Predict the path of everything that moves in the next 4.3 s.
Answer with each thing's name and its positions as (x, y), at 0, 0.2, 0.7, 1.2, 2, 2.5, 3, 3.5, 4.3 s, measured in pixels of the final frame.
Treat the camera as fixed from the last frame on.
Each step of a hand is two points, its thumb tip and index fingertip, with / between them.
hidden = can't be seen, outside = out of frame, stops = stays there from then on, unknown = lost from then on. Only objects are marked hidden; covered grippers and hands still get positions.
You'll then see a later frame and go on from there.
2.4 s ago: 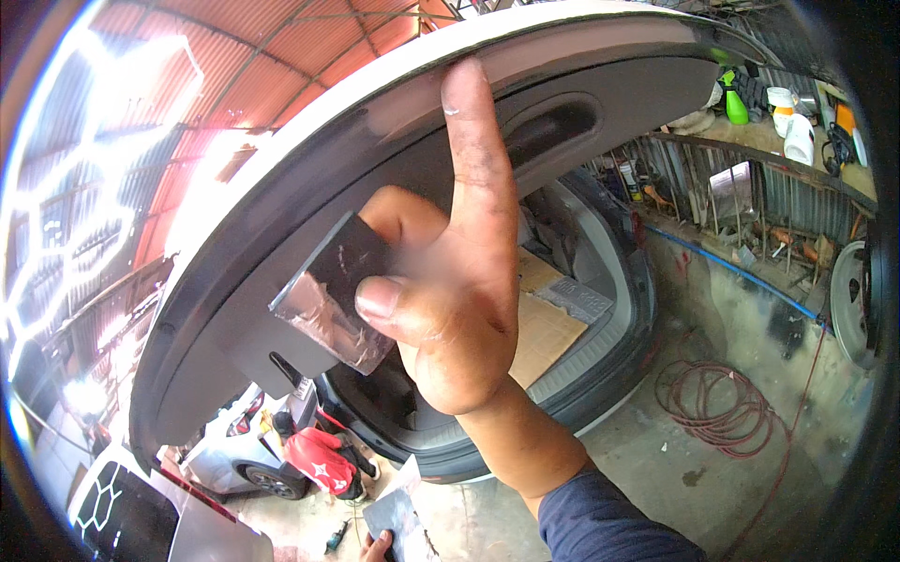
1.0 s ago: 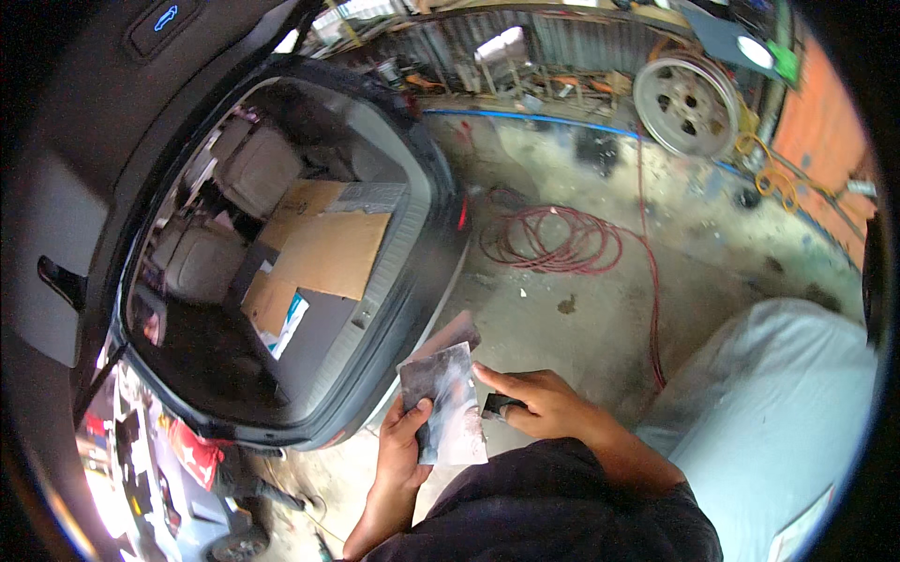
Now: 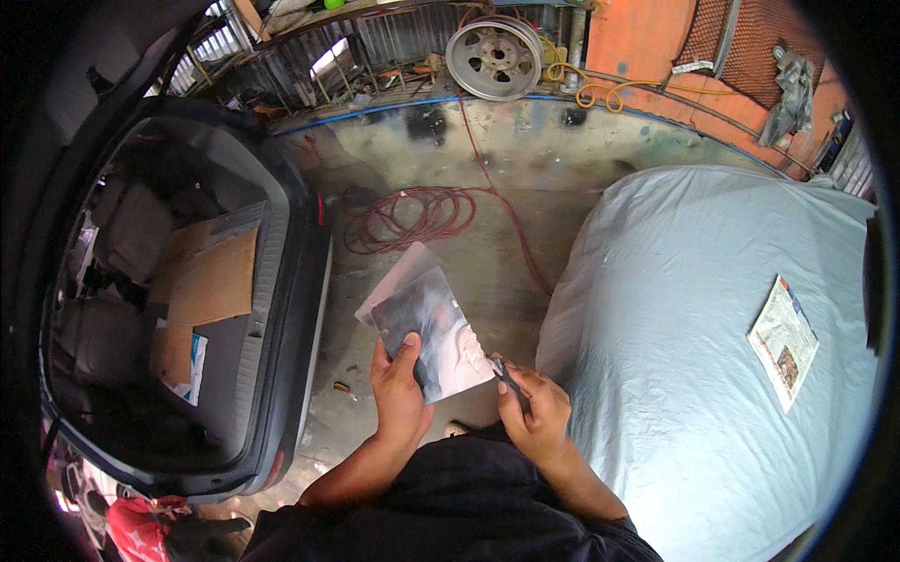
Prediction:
small dark putty spreader: (508, 379) (544, 389) (560, 362) (525, 401) (526, 397) (535, 363) (517, 384) (527, 346) (512, 353)
gray metal putty blade: (433, 336) (479, 341) (475, 362) (422, 386) (425, 407) (441, 420) (457, 429) (452, 433) (476, 438)
pink-smeared metal putty blade: (398, 278) (441, 277) (429, 306) (349, 340) (345, 357) (380, 361) (409, 371) (391, 371) (443, 367)
left hand: (413, 337)/(410, 317) (458, 341)/(451, 321) (457, 363)/(447, 342) (406, 393)/(394, 370) (409, 417)/(395, 389) (425, 420)/(417, 394) (441, 424)/(437, 397) (442, 437)/(427, 406) (452, 442)/(454, 410)
right hand: (504, 383)/(511, 370) (542, 391)/(549, 382) (568, 384)/(577, 359) (513, 405)/(509, 397) (530, 416)/(528, 405) (544, 388)/(541, 358) (525, 397)/(514, 381) (537, 366)/(541, 345) (504, 380)/(512, 362)

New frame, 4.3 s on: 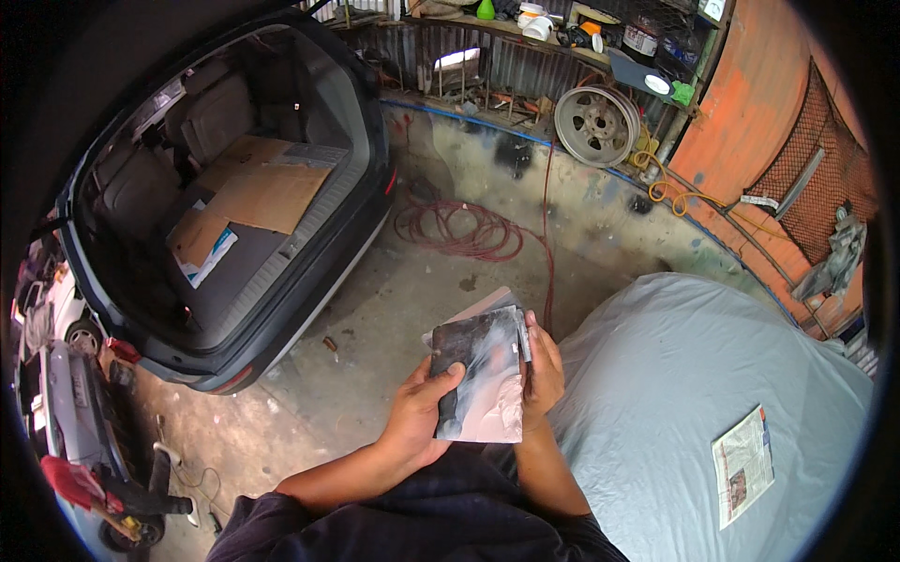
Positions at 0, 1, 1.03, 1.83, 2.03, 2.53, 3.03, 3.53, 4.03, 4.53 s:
small dark putty spreader: (525, 337) (553, 356) (555, 357) (632, 444) (766, 372) stops
gray metal putty blade: (478, 377) (467, 378) (470, 382) (521, 389) (527, 379) (533, 267) (569, 230) (613, 201) (621, 158) (624, 157)
pink-smeared metal putty blade: (481, 306) (464, 300) (469, 305) (547, 335) (549, 335) (556, 232) (589, 206) (633, 181) (660, 164) (640, 168)
left hand: (461, 366)/(469, 349) (456, 370)/(458, 346) (460, 373)/(462, 349) (513, 380)/(518, 357) (522, 370)/(527, 350) (528, 257)/(530, 246) (566, 221)/(568, 221) (609, 190)/(610, 194) (619, 148)/(623, 154) (622, 148)/(624, 154)
right hand: (514, 347)/(531, 328) (565, 362)/(569, 339) (568, 362)/(571, 340) (629, 445)/(629, 440) (708, 472)/(708, 474) (509, 386)/(511, 386) (586, 285)/(569, 282) (656, 195)/(642, 188) (667, 168)/(678, 162) (644, 171)/(656, 165)

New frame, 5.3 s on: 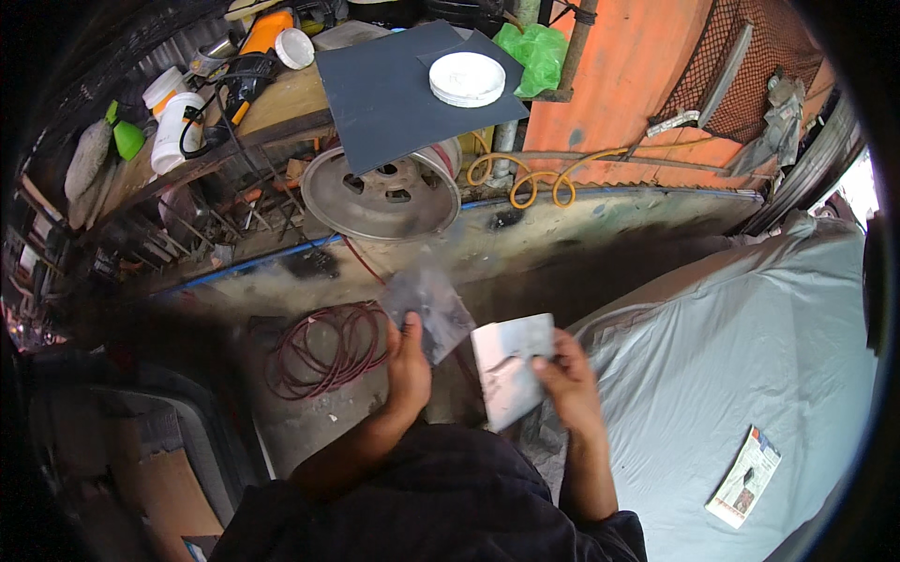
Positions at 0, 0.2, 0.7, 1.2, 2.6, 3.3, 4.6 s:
gray metal putty blade: (427, 308) (378, 318) (426, 359) (531, 316) (494, 387) (517, 333) (513, 360)
pink-smeared metal putty blade: (513, 368) (596, 378) (512, 330) (495, 302) (508, 330) (480, 343) (487, 360)
left hand: (409, 317)/(404, 298) (358, 320)/(358, 310) (420, 366)/(410, 334) (499, 347)/(507, 347) (500, 378)/(508, 315) (472, 380)/(488, 331) (491, 390)/(506, 347)
right hand: (536, 362)/(541, 331) (587, 348)/(583, 333) (540, 340)/(541, 340) (512, 365)/(487, 364) (499, 394)/(507, 359) (506, 391)/(516, 345) (515, 352)/(526, 326)

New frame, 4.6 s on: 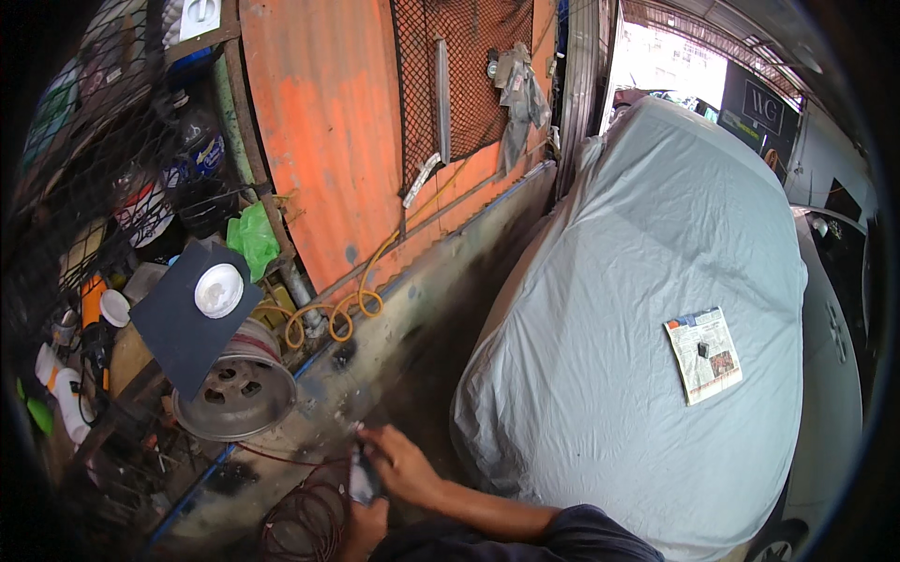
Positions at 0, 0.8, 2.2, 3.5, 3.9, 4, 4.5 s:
gray metal putty blade: (368, 464) (351, 477) (364, 412) (378, 514) (341, 450) (354, 410) (341, 463)
pink-smeared metal putty blade: (359, 475) (341, 452) (364, 475) (370, 464) (345, 464) (364, 478) (308, 459)
left hand: (380, 492)/(364, 458) (377, 490)/(357, 458) (375, 497)/(367, 473) (390, 497)/(385, 476) (367, 493)/(360, 471) (366, 500)/(361, 477) (284, 453)/(302, 449)
right hand: (366, 458)/(358, 436) (365, 484)/(352, 458) (377, 443)/(374, 425) (409, 507)/(377, 488) (368, 459)/(349, 438) (366, 422)/(361, 410) (348, 472)/(345, 443)

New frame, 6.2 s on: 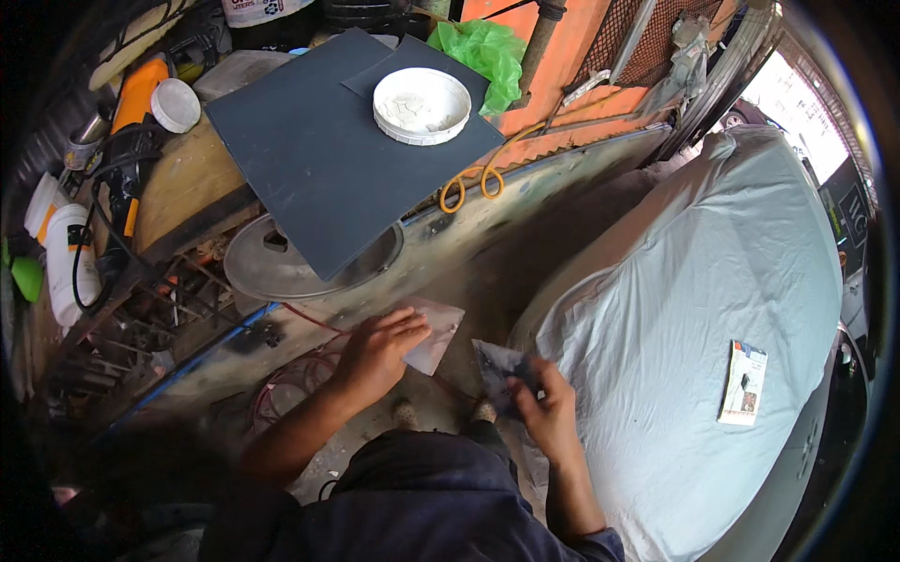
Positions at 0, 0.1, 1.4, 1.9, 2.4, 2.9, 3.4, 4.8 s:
gray metal putty blade: (506, 374) (497, 371) (447, 329) (453, 328) (455, 342) (458, 337) (456, 344) (460, 375)
pink-smeared metal putty blade: (426, 333) (425, 336) (497, 328) (456, 394) (455, 391) (443, 404) (455, 396) (496, 347)
left hand: (405, 350)/(427, 326) (400, 350)/(423, 331) (446, 372)/(454, 340) (447, 378)/(457, 351) (456, 406)/(451, 344) (449, 382)/(450, 329) (465, 401)/(454, 335) (471, 420)/(468, 332)
right hand: (508, 384)/(518, 355) (504, 391)/(507, 365) (492, 368)/(454, 373) (484, 422)/(487, 391) (455, 406)/(462, 369) (456, 422)/(450, 384) (455, 426)/(456, 385) (487, 382)/(500, 338)

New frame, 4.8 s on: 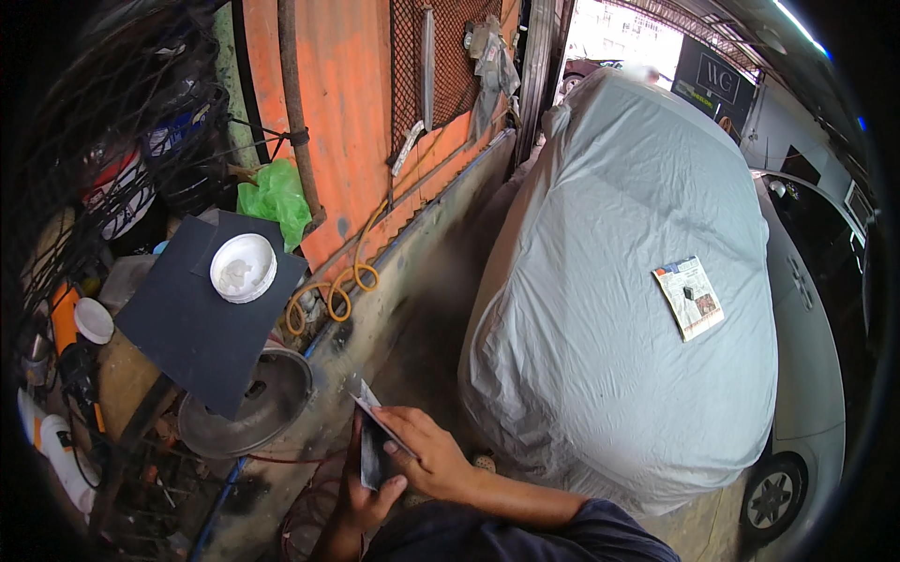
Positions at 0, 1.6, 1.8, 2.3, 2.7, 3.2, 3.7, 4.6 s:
gray metal putty blade: (371, 450) (389, 480) (346, 443) (397, 484) (382, 465) (362, 434) (369, 434) (369, 430)
pink-smeared metal putty blade: (380, 417) (411, 453) (382, 478) (418, 443) (409, 442) (387, 466) (376, 461) (362, 504)
left hand: (398, 480)/(363, 415) (412, 545)/(349, 427) (357, 516)/(314, 405) (417, 542)/(354, 428) (409, 530)/(342, 413) (389, 503)/(345, 411) (386, 498)/(339, 413) (354, 418)/(366, 446)
right hand: (389, 446)/(378, 409) (401, 468)/(394, 436) (383, 488)/(368, 454) (409, 464)/(399, 432) (405, 464)/(392, 434) (398, 474)/(381, 444) (390, 468)/(377, 436) (397, 511)/(353, 492)

